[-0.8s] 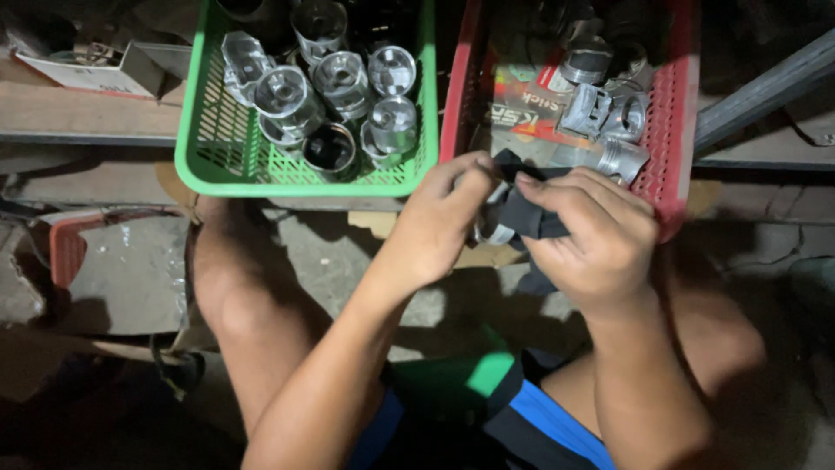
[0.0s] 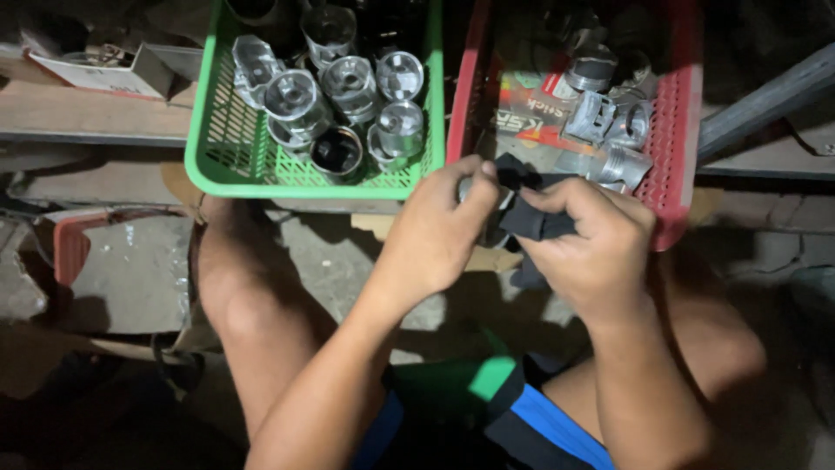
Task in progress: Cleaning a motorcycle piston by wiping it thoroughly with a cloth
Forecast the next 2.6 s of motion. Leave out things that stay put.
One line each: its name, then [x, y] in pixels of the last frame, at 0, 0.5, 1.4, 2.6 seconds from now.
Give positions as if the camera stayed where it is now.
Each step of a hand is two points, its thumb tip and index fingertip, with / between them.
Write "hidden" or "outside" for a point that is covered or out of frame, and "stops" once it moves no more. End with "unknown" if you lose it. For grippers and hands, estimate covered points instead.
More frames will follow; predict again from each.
silver motorcycle piston: [485, 206] [496, 203] [510, 212] [504, 195]
dark gray cloth: [532, 214] [540, 223] [541, 245] [527, 246]
left hand: [491, 173]/[496, 205] [471, 151]/[488, 184] [498, 192]/[505, 176] [488, 179]/[490, 160]
right hand: [521, 193]/[535, 204] [528, 209]/[537, 182] [542, 227]/[533, 208] [524, 240]/[504, 151]

